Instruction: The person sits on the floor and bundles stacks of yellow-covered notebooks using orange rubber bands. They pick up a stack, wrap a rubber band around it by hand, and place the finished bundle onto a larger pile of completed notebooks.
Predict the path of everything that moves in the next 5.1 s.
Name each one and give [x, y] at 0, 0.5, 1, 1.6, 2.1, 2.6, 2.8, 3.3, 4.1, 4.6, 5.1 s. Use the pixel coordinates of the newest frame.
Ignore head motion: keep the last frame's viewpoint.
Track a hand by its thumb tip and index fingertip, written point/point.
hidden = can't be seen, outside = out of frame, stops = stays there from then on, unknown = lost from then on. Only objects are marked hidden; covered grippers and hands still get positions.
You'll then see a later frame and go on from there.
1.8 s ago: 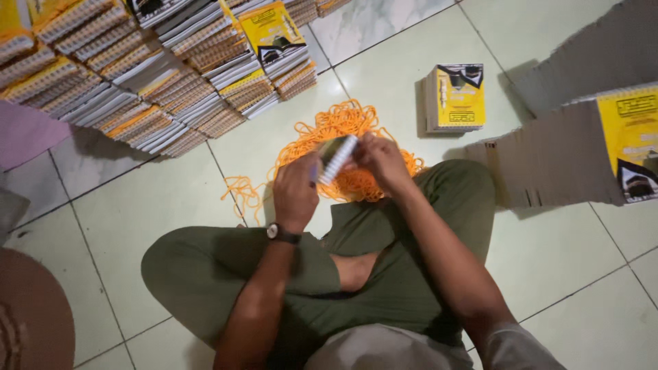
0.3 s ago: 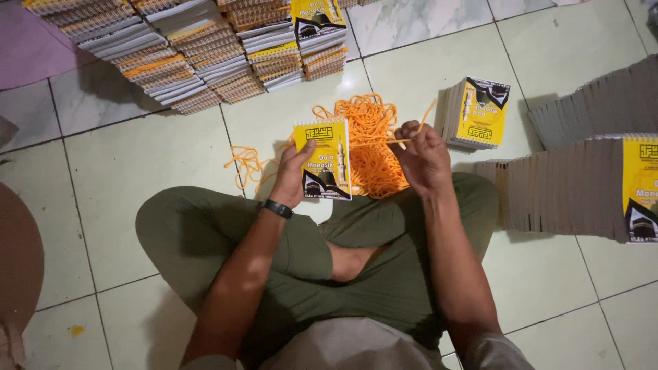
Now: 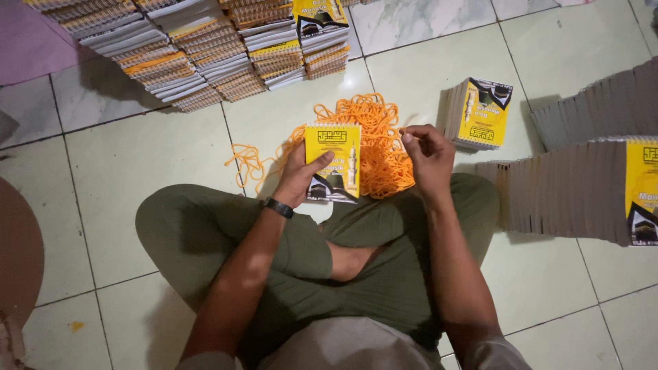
yellow spiral notebook: [333, 162] [335, 166] [335, 170] [328, 176] [330, 180] [315, 181] [304, 176] [270, 190] stops
orange cord: [402, 134] [400, 136] [384, 142] [369, 145] [352, 146] [307, 148] [317, 145] [348, 130] [332, 151] [327, 143] [323, 151]
left hand: [334, 153]/[330, 143] [340, 162]/[336, 147] [342, 165]/[338, 153] [347, 170]/[344, 156] [345, 169]/[334, 143] [270, 131]/[288, 129] [248, 129]/[260, 123] [318, 138]/[331, 140] [301, 132]/[308, 133] [284, 127]/[293, 126] [333, 153]/[335, 155]
right hand: [403, 134]/[404, 132] [397, 136]/[399, 134] [385, 144]/[384, 141] [371, 148]/[374, 122] [364, 160]/[360, 129] [351, 168]/[340, 146] [386, 161]/[372, 131] [381, 124]/[381, 109] [359, 160]/[362, 160] [401, 162]/[413, 159] [332, 162]/[336, 160]

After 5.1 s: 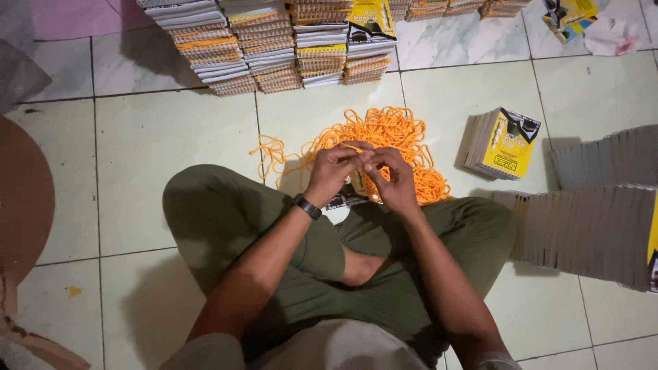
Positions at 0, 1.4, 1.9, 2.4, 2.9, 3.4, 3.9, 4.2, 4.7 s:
orange cord: [359, 154] [368, 175] [369, 189] [376, 166] [363, 166] [363, 172] [370, 166] [371, 168] [366, 164]
left hand: [370, 158]/[372, 160] [378, 185]/[373, 189] [372, 200]/[368, 200] [369, 163]/[368, 158] [363, 154]/[363, 159] [363, 171]/[361, 173] [363, 162]/[371, 158] [366, 162]/[374, 157] [365, 162]/[367, 156]
right hand: [364, 166]/[367, 165] [372, 176]/[366, 160] [370, 192]/[364, 183] [385, 159]/[388, 155] [366, 174]/[369, 169] [364, 164]/[362, 164] [376, 154]/[375, 154] [374, 159]/[373, 154] [363, 166]/[367, 159]

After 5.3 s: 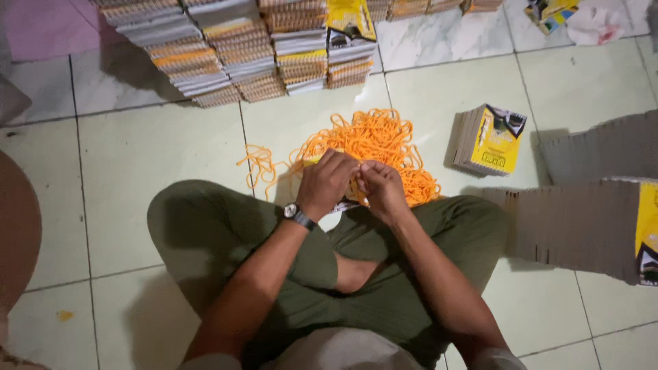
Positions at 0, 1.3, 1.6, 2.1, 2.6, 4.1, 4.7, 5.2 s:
yellow spiral notebook: [329, 181] [329, 181] [329, 181] [329, 181] [336, 193] [316, 254] [365, 339] [359, 292]
orange cord: [358, 173] [356, 171] [355, 178] [351, 171] [395, 160] [366, 203] [392, 251] [365, 230]
left hand: [355, 165]/[359, 165] [353, 179]/[359, 167] [350, 184]/[349, 181] [340, 174]/[340, 176] [333, 169]/[323, 174] [318, 205]/[321, 202] [382, 283]/[379, 277] [359, 239]/[371, 194]
right hand: [362, 166]/[359, 168] [356, 169]/[354, 171] [354, 174]/[352, 178] [350, 161]/[347, 166] [421, 139]/[411, 133] [424, 179]/[420, 182] [385, 199]/[379, 203] [363, 232]/[366, 222]

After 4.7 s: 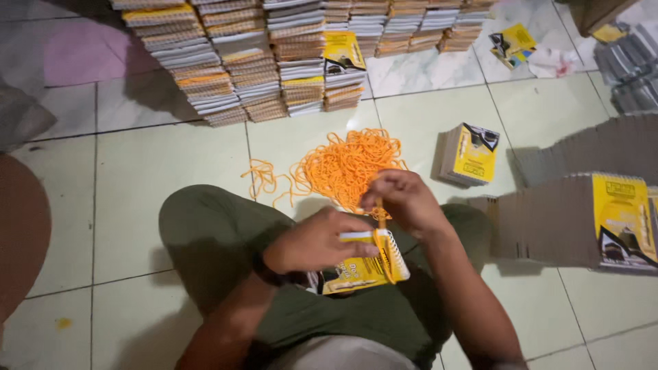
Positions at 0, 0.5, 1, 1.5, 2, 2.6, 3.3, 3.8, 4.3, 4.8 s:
yellow spiral notebook: [358, 262] [352, 241] [381, 209] [375, 206] [354, 209] [353, 207] [361, 189] [363, 187] [367, 200] [358, 212]
orange cord: [382, 231] [358, 208] [369, 205] [359, 201] [349, 195] [348, 201] [364, 202] [365, 203] [370, 211] [362, 202]
left hand: [373, 249]/[371, 247] [353, 225]/[362, 184] [356, 210]/[369, 178] [351, 208]/[365, 182] [342, 196]/[348, 178] [349, 203]/[353, 182] [359, 208]/[362, 187] [361, 212]/[366, 186] [363, 215]/[369, 195] [354, 207]/[359, 185]
right hand: [375, 185]/[369, 190] [356, 211]/[359, 201] [367, 206]/[371, 202] [366, 201]/[382, 187] [358, 197]/[364, 177] [367, 193]/[360, 196] [386, 210]/[385, 201] [379, 205]/[377, 205] [381, 215]/[387, 214] [374, 210]/[371, 201]

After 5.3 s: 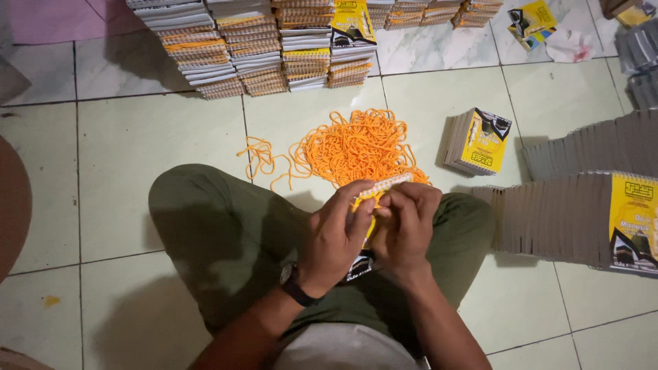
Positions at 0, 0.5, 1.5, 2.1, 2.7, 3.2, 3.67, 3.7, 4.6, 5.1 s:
yellow spiral notebook: [370, 218] [370, 230] [381, 184] [369, 204] [357, 143] [365, 142] [364, 141] [363, 141] [366, 141] [369, 139]
orange cord: [374, 202] [383, 203] [363, 168] [355, 171] [352, 118] [361, 116] [358, 117] [358, 116] [362, 116] [366, 113]
left hand: [370, 202]/[372, 181] [375, 202]/[381, 199] [358, 187]/[352, 179] [350, 186]/[352, 159] [348, 130]/[340, 124] [373, 46]/[375, 42] [351, 49]/[379, 40] [350, 48]/[379, 37] [362, 52]/[383, 39] [346, 52]/[389, 18]
right hand: [381, 208]/[383, 203] [382, 202]/[388, 203] [361, 193]/[364, 193] [390, 194]/[420, 153] [374, 157]/[379, 145] [382, 154]/[384, 145] stops

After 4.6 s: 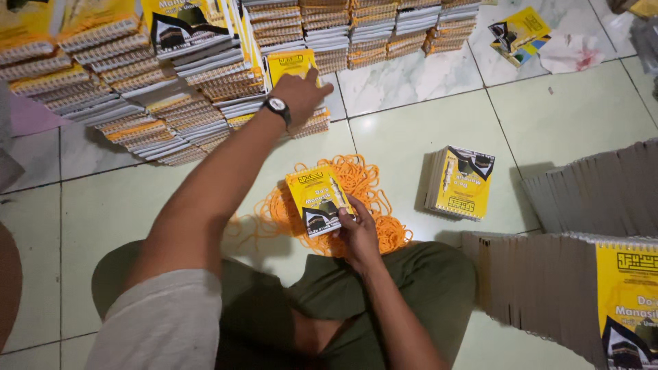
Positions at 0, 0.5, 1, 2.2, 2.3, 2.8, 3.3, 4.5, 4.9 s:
yellow spiral notebook: [320, 200] [320, 199] [320, 199] [313, 206] [311, 204] [303, 70] [296, 69] stops
orange cord: [311, 176] [311, 174] [312, 175] [296, 184] [294, 183] [298, 46] [291, 48] stops
left hand: [310, 105]/[331, 89] [292, 110]/[331, 69] [312, 105]/[320, 92] [293, 190]/[293, 180] [290, 188]/[292, 177] [306, 190]/[304, 181] [298, 163]/[301, 157] [309, 104]/[324, 89] [312, 109]/[328, 89]
right hand: [340, 209]/[344, 194] [341, 210]/[344, 194] [340, 210]/[344, 194] [331, 214]/[339, 198] [327, 216]/[335, 201] [311, 84]/[330, 76] [345, 201]/[347, 189] [335, 193]/[334, 185] [334, 196]/[333, 188]

